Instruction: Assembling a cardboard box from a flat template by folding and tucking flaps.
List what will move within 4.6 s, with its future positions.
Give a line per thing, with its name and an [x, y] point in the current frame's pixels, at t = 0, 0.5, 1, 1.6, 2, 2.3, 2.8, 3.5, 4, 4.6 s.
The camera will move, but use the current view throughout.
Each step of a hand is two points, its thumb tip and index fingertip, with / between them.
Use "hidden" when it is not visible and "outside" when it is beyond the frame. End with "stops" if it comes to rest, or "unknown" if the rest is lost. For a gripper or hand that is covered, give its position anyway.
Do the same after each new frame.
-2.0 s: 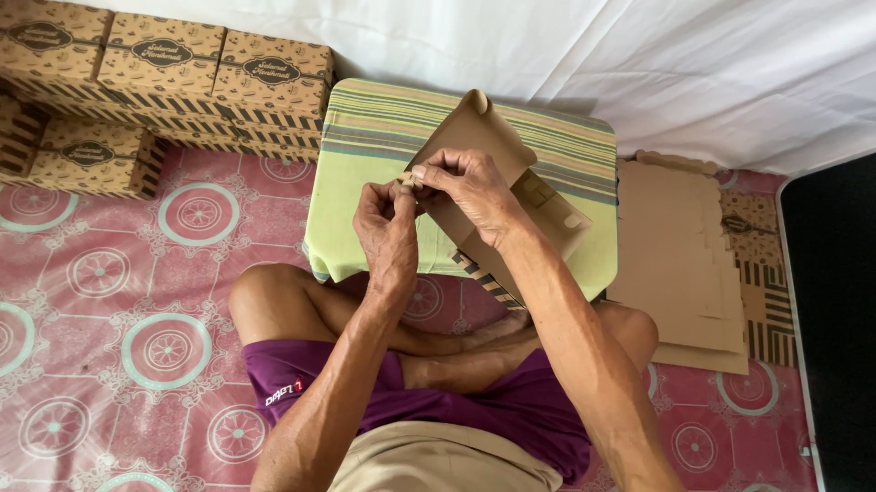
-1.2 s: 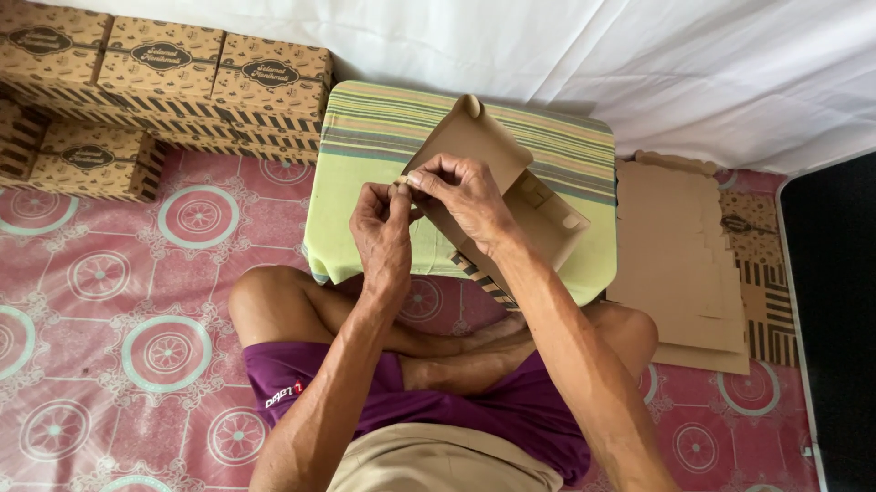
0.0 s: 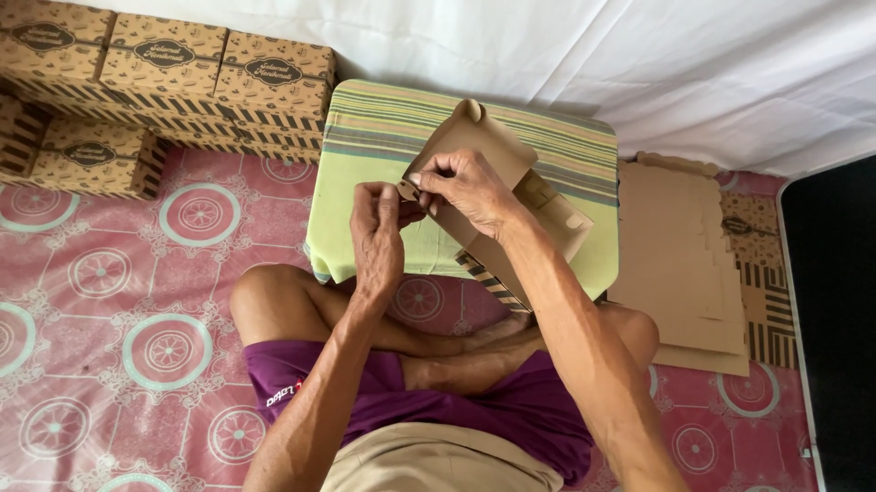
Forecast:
brown printed cardboard box: [501, 204] [503, 204] [503, 205] [503, 204] [505, 201] [503, 201] [506, 201] [509, 203] [503, 202] [458, 188]
left hand: [383, 189]/[398, 190] [398, 192]/[399, 175] [411, 206]/[421, 184] [409, 204]/[420, 191] [403, 195]/[400, 159] [393, 190]/[406, 170] [392, 181]/[410, 167] [394, 175]/[406, 160] [419, 181]/[410, 155] [416, 99]/[417, 76]
right hand: [410, 179]/[417, 189] [413, 178]/[418, 193] [417, 177]/[420, 194] [421, 179]/[420, 189] [420, 182]/[417, 179] [416, 194]/[420, 191] [412, 190]/[423, 188] [410, 179]/[420, 189] [550, 183]/[561, 170] [503, 273]/[502, 259]

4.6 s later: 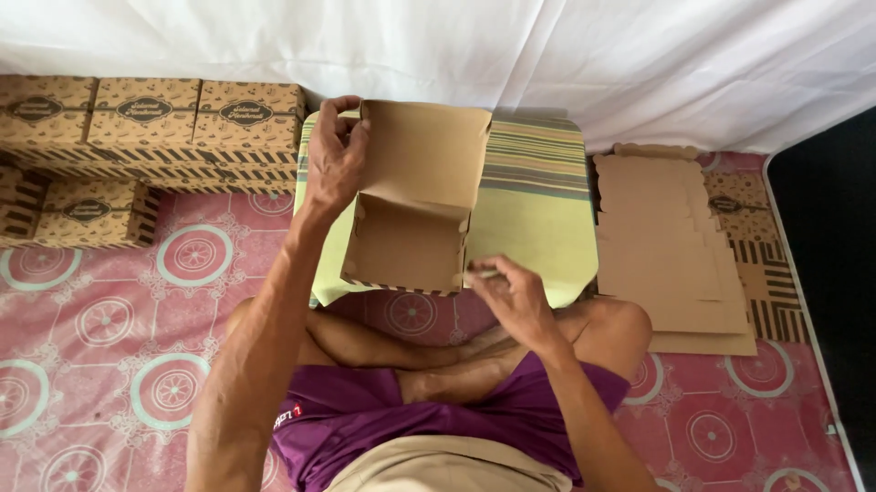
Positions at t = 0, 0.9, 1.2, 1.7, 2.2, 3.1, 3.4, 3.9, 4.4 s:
brown printed cardboard box: [415, 202] [409, 205] [404, 208] [404, 210] [404, 210] [399, 210] stops
left hand: [363, 123]/[361, 101] [451, 166]/[448, 150] [479, 148]/[470, 142] [471, 158]/[472, 155] [458, 160]/[468, 165] [454, 166]/[458, 173] [455, 169]/[461, 176] [453, 171]/[456, 178] [450, 169]/[453, 177]
right hand: [470, 279]/[470, 266] [479, 166]/[487, 151] [479, 175]/[482, 164] [484, 177]/[484, 170] [491, 165]/[488, 161] [473, 168]/[474, 167] [476, 168]/[477, 165] [471, 171]/[472, 171] [474, 171]/[471, 172]

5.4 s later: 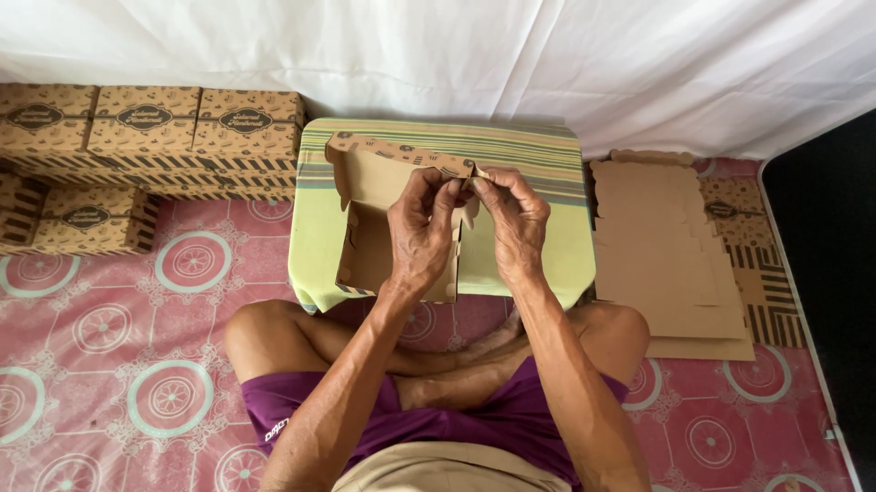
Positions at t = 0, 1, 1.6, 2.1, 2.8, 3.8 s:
brown printed cardboard box: [400, 215] [397, 217] [396, 217] [397, 221] [419, 207] [435, 225]
left hand: [453, 181]/[460, 186] [454, 179]/[453, 185] [452, 177]/[444, 181] [431, 208]/[426, 211] [355, 161]/[355, 176] [380, 237]/[397, 212]
right hand: [479, 179]/[477, 180] [478, 198]/[479, 175] [468, 209]/[463, 174] [465, 176]/[461, 183] [490, 145]/[486, 147] [502, 240]/[483, 216]

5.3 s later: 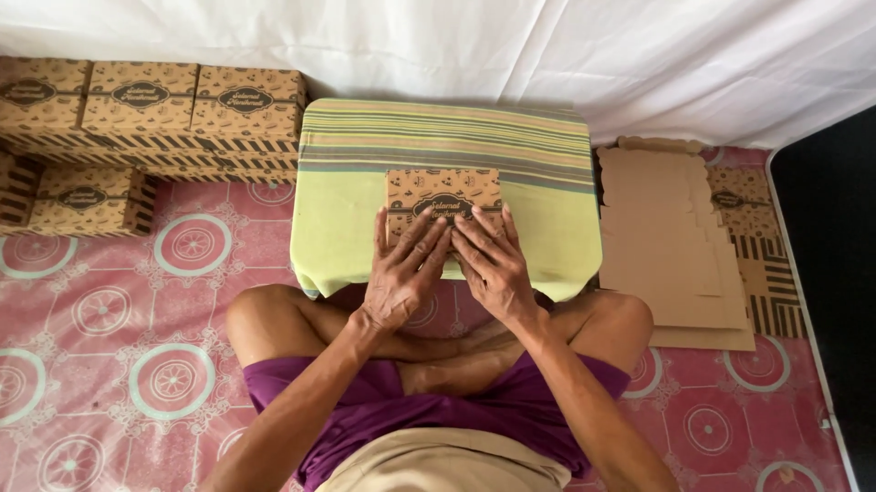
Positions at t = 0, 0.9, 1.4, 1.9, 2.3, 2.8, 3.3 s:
brown printed cardboard box: [442, 212] [441, 212] [439, 214] [444, 207] [427, 209] [356, 221] [282, 230]
left hand: [439, 252]/[453, 232] [397, 226]/[373, 186] [405, 244]/[371, 194] [396, 251]/[385, 215] [392, 260]/[369, 231] [313, 261]/[292, 247] [252, 257]/[241, 269]
right hand: [455, 250]/[449, 234] [469, 218]/[489, 173] [458, 237]/[486, 185] [466, 246]/[491, 196] [451, 258]/[492, 213] [388, 275]/[419, 225] [345, 288]/[344, 242]

